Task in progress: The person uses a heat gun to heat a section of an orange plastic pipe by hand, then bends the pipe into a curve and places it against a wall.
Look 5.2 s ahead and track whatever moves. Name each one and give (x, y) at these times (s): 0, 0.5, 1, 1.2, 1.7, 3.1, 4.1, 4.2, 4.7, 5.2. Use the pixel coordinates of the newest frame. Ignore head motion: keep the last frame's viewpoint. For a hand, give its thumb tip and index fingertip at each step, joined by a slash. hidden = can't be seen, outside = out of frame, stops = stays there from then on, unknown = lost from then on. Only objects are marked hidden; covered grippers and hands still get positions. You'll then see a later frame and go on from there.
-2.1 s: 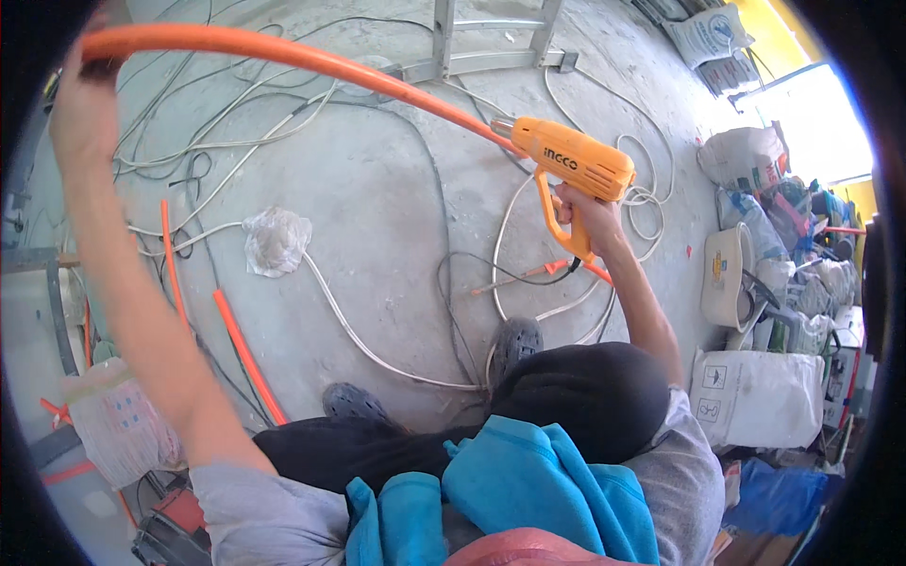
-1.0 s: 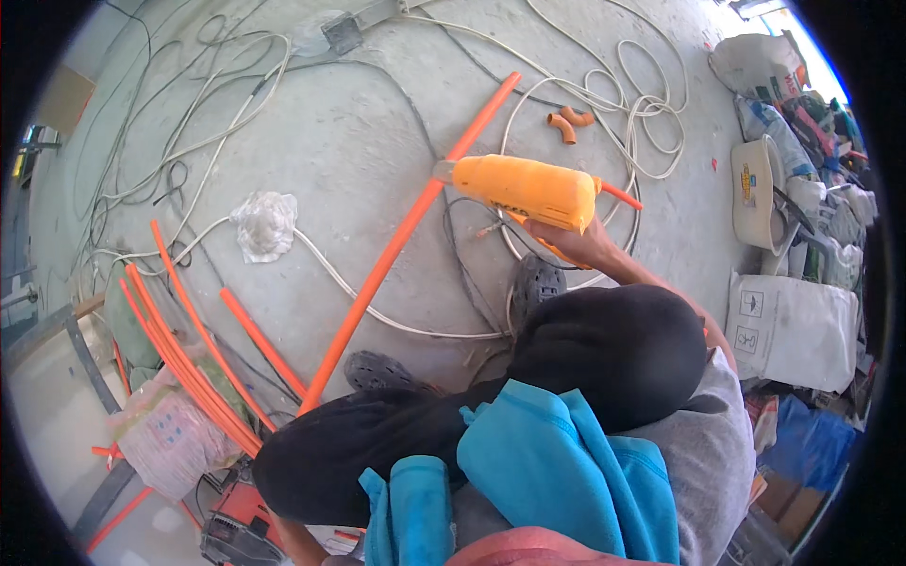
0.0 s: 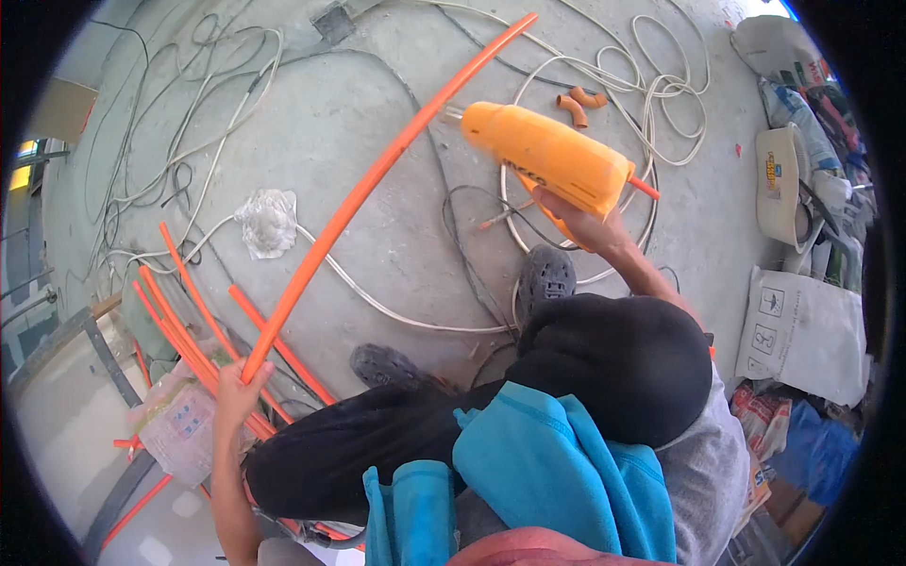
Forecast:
yellow heat gun: (545, 156) (496, 202) (543, 134) (562, 112) (579, 87) (479, 183) (559, 94) (562, 83) (548, 102) (462, 197)
long orange plastic pipe: (368, 184) (361, 181) (366, 161) (364, 156) (366, 157) (333, 188) (363, 134) (363, 133) stops
left hand: (269, 367)/(262, 378) (252, 368)/(241, 368) (244, 364)/(232, 355) (243, 362)/(225, 349) (241, 352)/(227, 346) (239, 343)/(222, 336) (222, 321)/(215, 338) stops
right hand: (539, 191)/(540, 173) (510, 237)/(502, 213) (539, 168)/(536, 141) (552, 142)/(555, 119) (567, 111)/(570, 116) (483, 225)/(476, 210) (550, 127)/(554, 130) (552, 113)/(555, 115) (542, 137)/(544, 134) (485, 240)/(471, 204)

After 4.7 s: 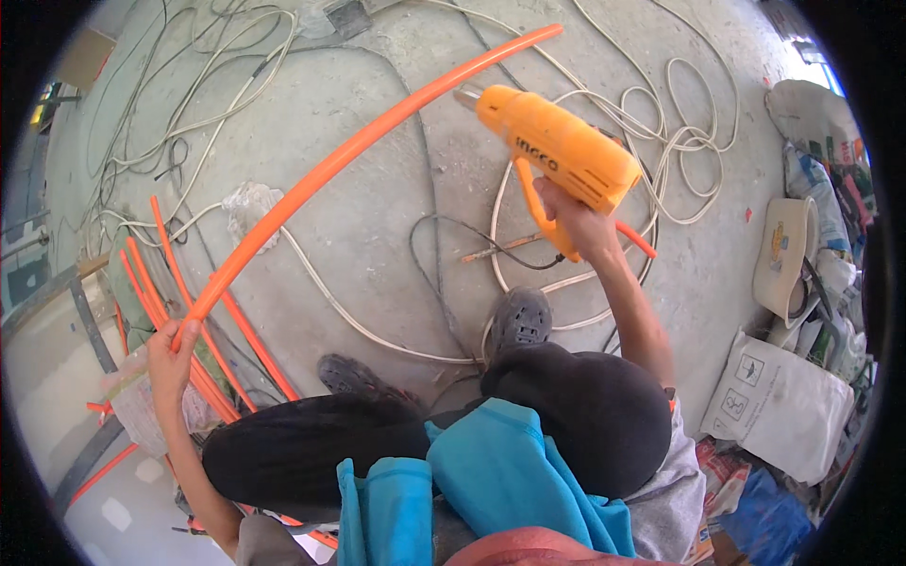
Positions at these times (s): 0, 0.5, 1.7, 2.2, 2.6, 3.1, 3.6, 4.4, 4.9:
yellow heat gun: (556, 147) (441, 242) (575, 131) (602, 123) (557, 142) (494, 190) (416, 264) (547, 148) (592, 121)
long orange plastic pipe: (358, 143) (365, 139) (355, 138) (364, 138) (348, 150) (340, 158) (345, 149) stops
left hand: (195, 321)/(191, 337) (198, 322)/(187, 338) (205, 325)/(196, 330) (211, 327)/(202, 329) (209, 327)/(203, 336) (210, 325)/(201, 337) (210, 329)/(199, 327) (209, 319)/(201, 325) (214, 327)/(203, 328)
right hand: (542, 184)/(545, 181) (458, 290)/(450, 252) (554, 162)/(557, 164) (579, 150)/(581, 150) (537, 181)/(542, 183) (484, 232)/(485, 211) (444, 307)/(432, 275) (526, 189)/(532, 185) (568, 149)/(569, 149)

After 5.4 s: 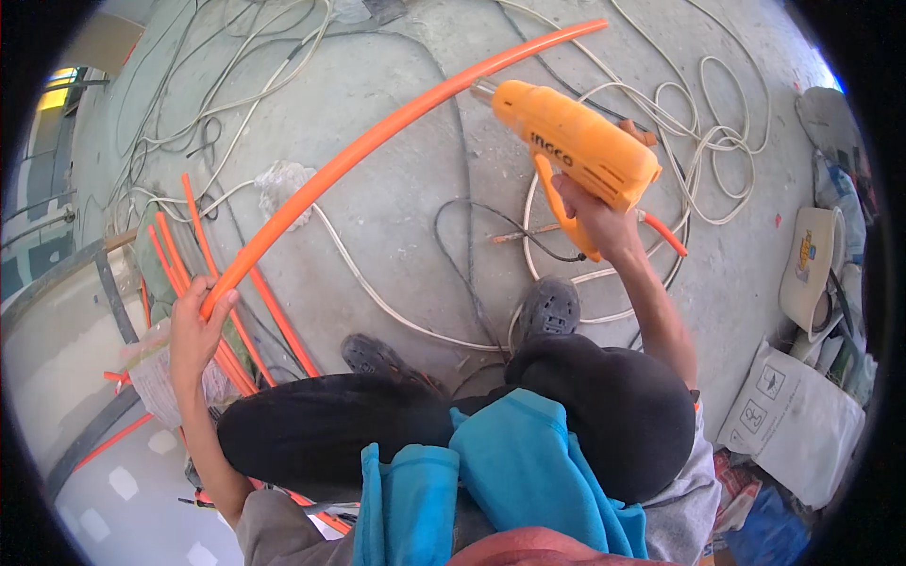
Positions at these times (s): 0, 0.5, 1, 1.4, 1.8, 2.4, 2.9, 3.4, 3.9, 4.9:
yellow heat gun: (575, 144) (508, 188) (474, 223) (523, 180) (574, 136) (601, 107) (557, 166) (510, 213) (564, 164) (583, 152)
long orange plastic pipe: (382, 132) (378, 134) (384, 132) (387, 132) (388, 128) (383, 136) (371, 146) (373, 152) (376, 152) (368, 153)
left hand: (230, 294)/(223, 294) (230, 286)/(220, 283) (236, 284)/(223, 283) (237, 284)/(224, 279) (237, 282)/(224, 276) (234, 277)/(226, 271) (235, 280)/(226, 270) (233, 281)/(224, 270) (244, 283)/(229, 268) (242, 276)/(225, 264)
right hand: (561, 178)/(566, 179) (502, 231)/(501, 206) (484, 277)/(477, 245) (511, 223)/(513, 206) (558, 171)/(563, 170) (585, 136)/(589, 137) (545, 206)/(551, 211) (497, 260)/(501, 243) (548, 204)/(557, 210) (575, 186)/(577, 185)

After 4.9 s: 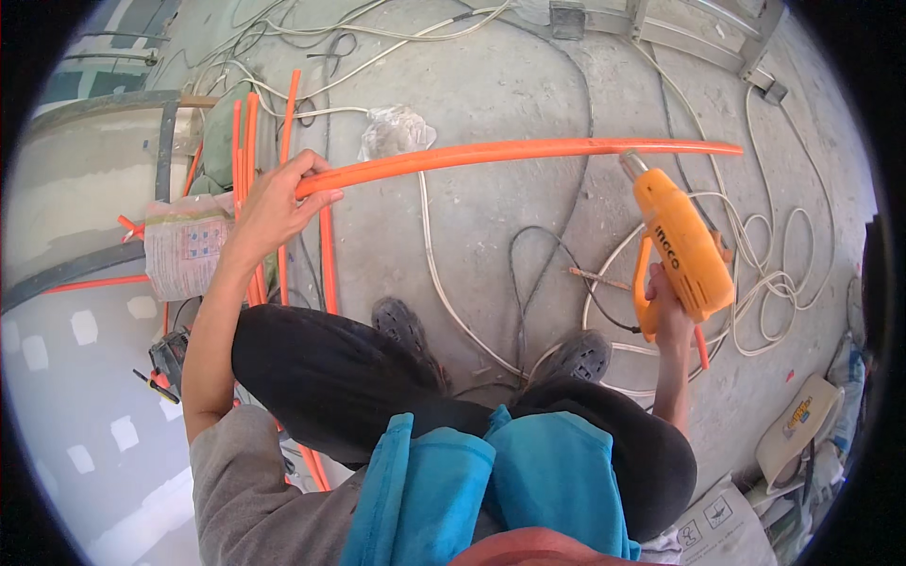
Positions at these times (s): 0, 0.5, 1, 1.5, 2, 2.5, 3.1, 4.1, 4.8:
yellow heat gun: (681, 243) (601, 270) (638, 261) (717, 251) (679, 248) (578, 264) (664, 252) (702, 236) (699, 233)
long orange plastic pipe: (517, 149) (511, 156) (530, 153) (536, 148) (538, 143) (542, 144) (546, 141) stops
left hand: (338, 194)/(323, 174) (338, 197)/(325, 178) (334, 194)/(327, 185) (339, 196)/(329, 196) (341, 193)/(327, 198) (342, 194)/(328, 198) (340, 205)/(329, 203) stops
right hand: (662, 268)/(663, 268) (581, 303)/(581, 284) (610, 292)/(617, 280) (688, 268)/(688, 269) (652, 272)/(656, 272) (568, 308)/(576, 282) (633, 281)/(644, 265) (679, 256)/(682, 258) (670, 253)/(678, 249)

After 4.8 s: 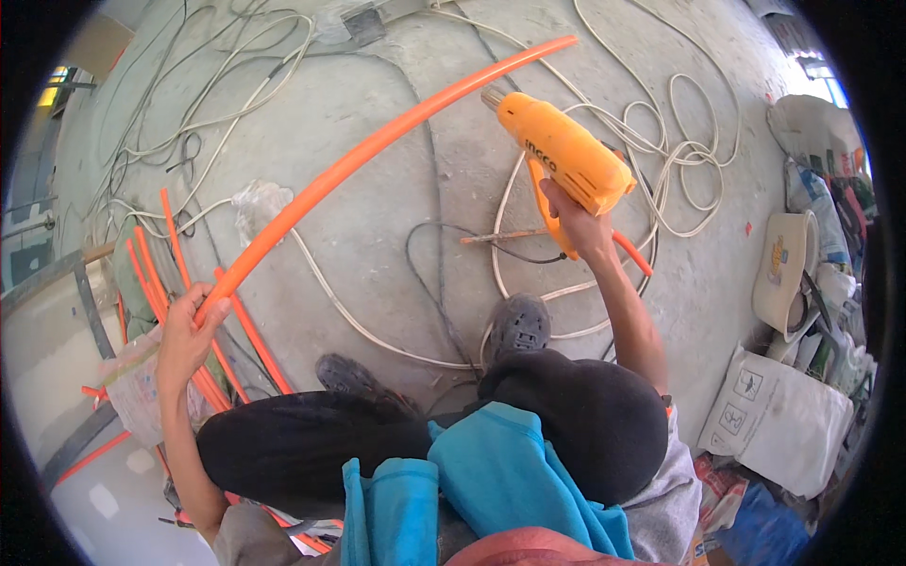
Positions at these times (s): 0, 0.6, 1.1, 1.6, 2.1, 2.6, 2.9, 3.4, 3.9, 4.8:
yellow heat gun: (563, 153) (488, 209) (469, 217) (554, 151) (525, 181) (445, 253) (453, 253) (538, 176) (564, 129) (465, 221)
long orange plastic pipe: (371, 146) (366, 148) (364, 150) (366, 150) (380, 158) (382, 158) (382, 161) (382, 160) (383, 156) (365, 159)
left hand: (226, 299)/(223, 302) (231, 309)/(224, 300) (227, 304)/(224, 302) (229, 301)/(222, 298) (237, 306)/(231, 300) (230, 297)/(234, 297) (238, 302)/(241, 307) (240, 301)/(244, 305) (238, 295)/(242, 306) (242, 302)/(244, 296)
right hand: (542, 188)/(551, 179) (480, 256)/(477, 230) (468, 257)/(464, 230) (540, 181)/(545, 184) (513, 217)/(518, 205) (455, 298)/(447, 266) (464, 302)/(456, 270) (523, 212)/(529, 205) (550, 156)/(554, 159) (465, 264)/(460, 236)

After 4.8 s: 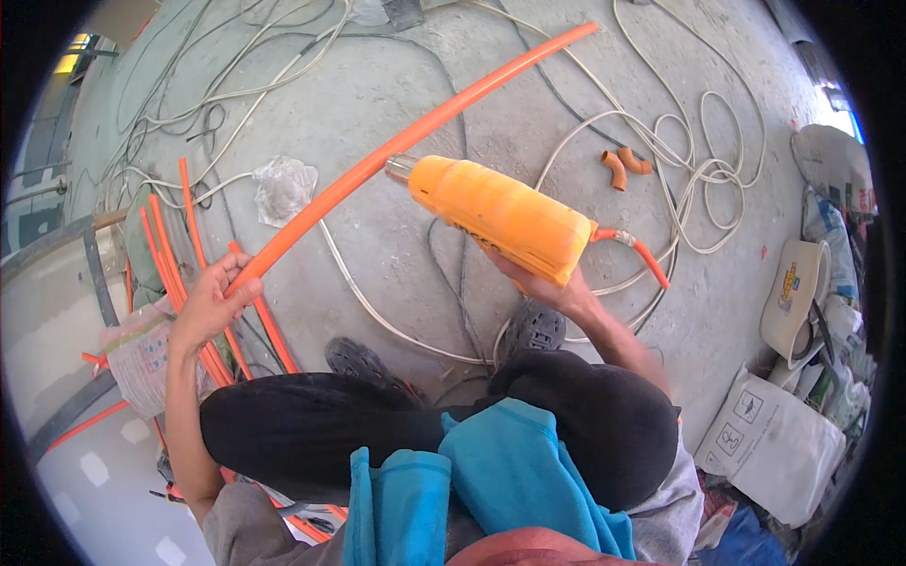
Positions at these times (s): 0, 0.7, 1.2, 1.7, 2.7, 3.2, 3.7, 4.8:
yellow heat gun: (498, 215) (538, 184) (587, 141) (480, 239) (592, 135) (541, 182) (489, 215) (484, 219)
long orange plastic pipe: (401, 143) (410, 136) (411, 137) (408, 143) (413, 137) (404, 137) (403, 132) (417, 133)
left hand: (260, 277)/(262, 271) (258, 274)/(260, 282) (256, 271)/(255, 289) (264, 272)/(255, 275) (250, 268)/(255, 266) (263, 273)/(261, 270) (263, 271)/(267, 283) (265, 264)/(266, 283)
right hand: (494, 258)/(491, 229) (523, 224)/(526, 207) (570, 172)/(575, 173) (494, 285)/(485, 252) (574, 162)/(580, 163) (530, 223)/(534, 201) (492, 261)/(490, 226) (494, 259)/(492, 228)

